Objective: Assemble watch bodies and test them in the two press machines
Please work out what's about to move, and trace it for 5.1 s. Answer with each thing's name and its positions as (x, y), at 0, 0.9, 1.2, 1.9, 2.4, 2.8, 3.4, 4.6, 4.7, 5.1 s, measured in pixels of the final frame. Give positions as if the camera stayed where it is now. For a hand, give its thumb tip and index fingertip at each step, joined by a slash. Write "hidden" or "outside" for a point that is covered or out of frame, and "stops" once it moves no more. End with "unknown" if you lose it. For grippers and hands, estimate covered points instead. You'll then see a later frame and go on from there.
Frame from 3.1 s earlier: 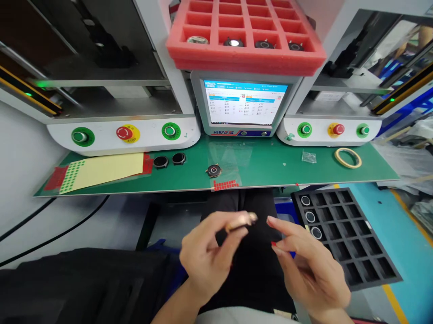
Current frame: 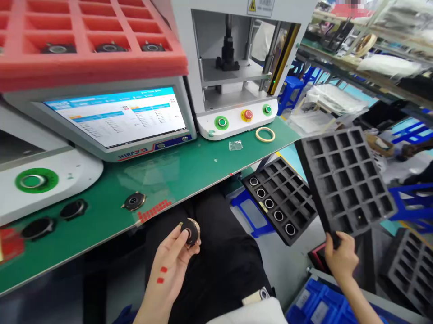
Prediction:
black foam compartment tray: (345, 180) (292, 191) stops
rose-gold watch body: (189, 231) (229, 224) (228, 229) (262, 179) (257, 176) stops
rose-gold watch body: (134, 201) (134, 201) (134, 201) (134, 201) (127, 204) (212, 237) (270, 185) hidden hidden hidden
left hand: (194, 228)/(194, 226) (235, 222)/(235, 221) (230, 230)/(228, 229) (148, 218)/(151, 219) (140, 202)/(127, 198) (217, 245)/(207, 235) (215, 228)/(218, 230) (208, 228)/(211, 229) stops
right hand: (326, 233)/(332, 231) (283, 226)/(281, 224) (232, 234)/(229, 225) (257, 177)/(260, 176) (255, 199)/(253, 200) (211, 255)/(203, 248) (271, 182)/(272, 181) (261, 177)/(263, 174) stops

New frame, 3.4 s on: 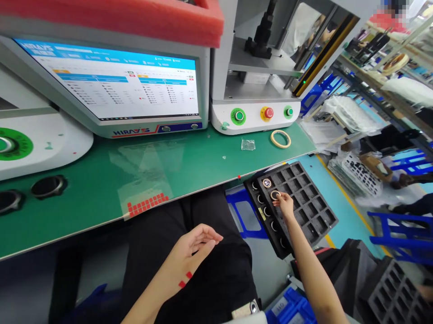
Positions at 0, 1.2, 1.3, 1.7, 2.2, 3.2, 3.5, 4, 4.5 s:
left hand: (217, 239)/(218, 240) (208, 237)/(210, 237) (206, 235)/(209, 236) (205, 235)/(207, 236) (203, 237)/(205, 237) (203, 238)/(204, 238) (206, 238)/(208, 238) (204, 239)/(205, 240) (198, 241)/(201, 241)
right hand: (275, 190)/(275, 189) (265, 182)/(268, 180) stops

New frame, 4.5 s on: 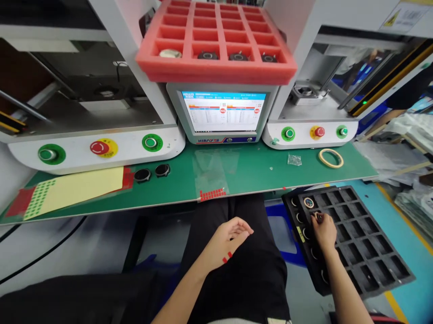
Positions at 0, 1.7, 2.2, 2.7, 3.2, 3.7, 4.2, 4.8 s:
rose-gold watch body: hidden hidden hidden hidden outside outside (188, 304) (202, 290)
left hand: (251, 232)/(252, 234) (131, 304)/(138, 295) unknown

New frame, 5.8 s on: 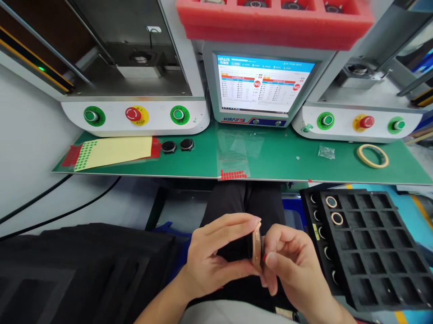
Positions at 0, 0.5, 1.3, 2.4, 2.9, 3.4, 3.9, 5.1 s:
rose-gold watch body: (258, 249) (259, 249) (237, 226) (258, 244) (264, 249) (256, 255) (258, 254) (261, 160)
left hand: (262, 280)/(258, 227) (264, 276)/(263, 225) (234, 218)/(246, 225) (260, 254)/(272, 241) (265, 254)/(275, 232) (249, 230)/(261, 252) (251, 222)/(263, 255) (203, 195)/(221, 223)
right hand: (262, 255)/(267, 261) (262, 252)/(268, 261) (295, 227)/(296, 238) (263, 243)/(252, 229) (265, 238)/(257, 235) (254, 268)/(278, 228) (258, 273)/(280, 248) (231, 253)/(229, 251)

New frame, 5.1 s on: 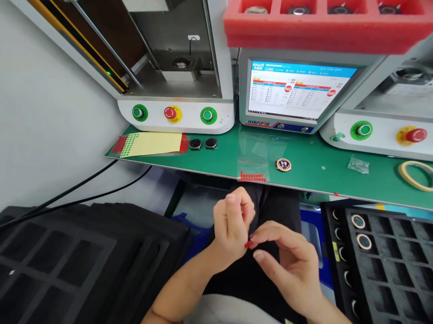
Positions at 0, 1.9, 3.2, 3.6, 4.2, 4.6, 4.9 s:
rose-gold watch body: hidden outside (246, 267) (227, 309) (252, 270) (254, 267) (256, 267)
left hand: (233, 193)/(244, 222) outside (258, 321)/(247, 246) outside/(247, 265) (261, 319)/(258, 242) (262, 310)/(259, 239) (263, 310)/(261, 240)

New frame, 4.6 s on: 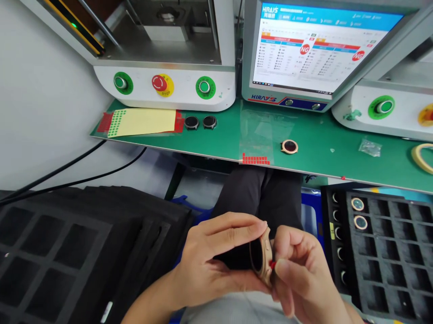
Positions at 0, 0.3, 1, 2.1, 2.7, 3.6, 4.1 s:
rose-gold watch body: (263, 257) (265, 256) (234, 210) (251, 239) (271, 241) (264, 243) (269, 210)
left hand: (271, 298)/(270, 228) (273, 298)/(272, 229) (221, 202)/(246, 200) (257, 249)/(265, 237) (274, 250)/(283, 230) (262, 216)/(272, 243) (269, 192)/(273, 213)
right hand: (272, 256)/(275, 268) (273, 258)/(276, 269) (308, 220)/(303, 220) (265, 242)/(255, 224) (282, 237)/(271, 228) (257, 265)/(293, 230) (260, 231)/(293, 196)

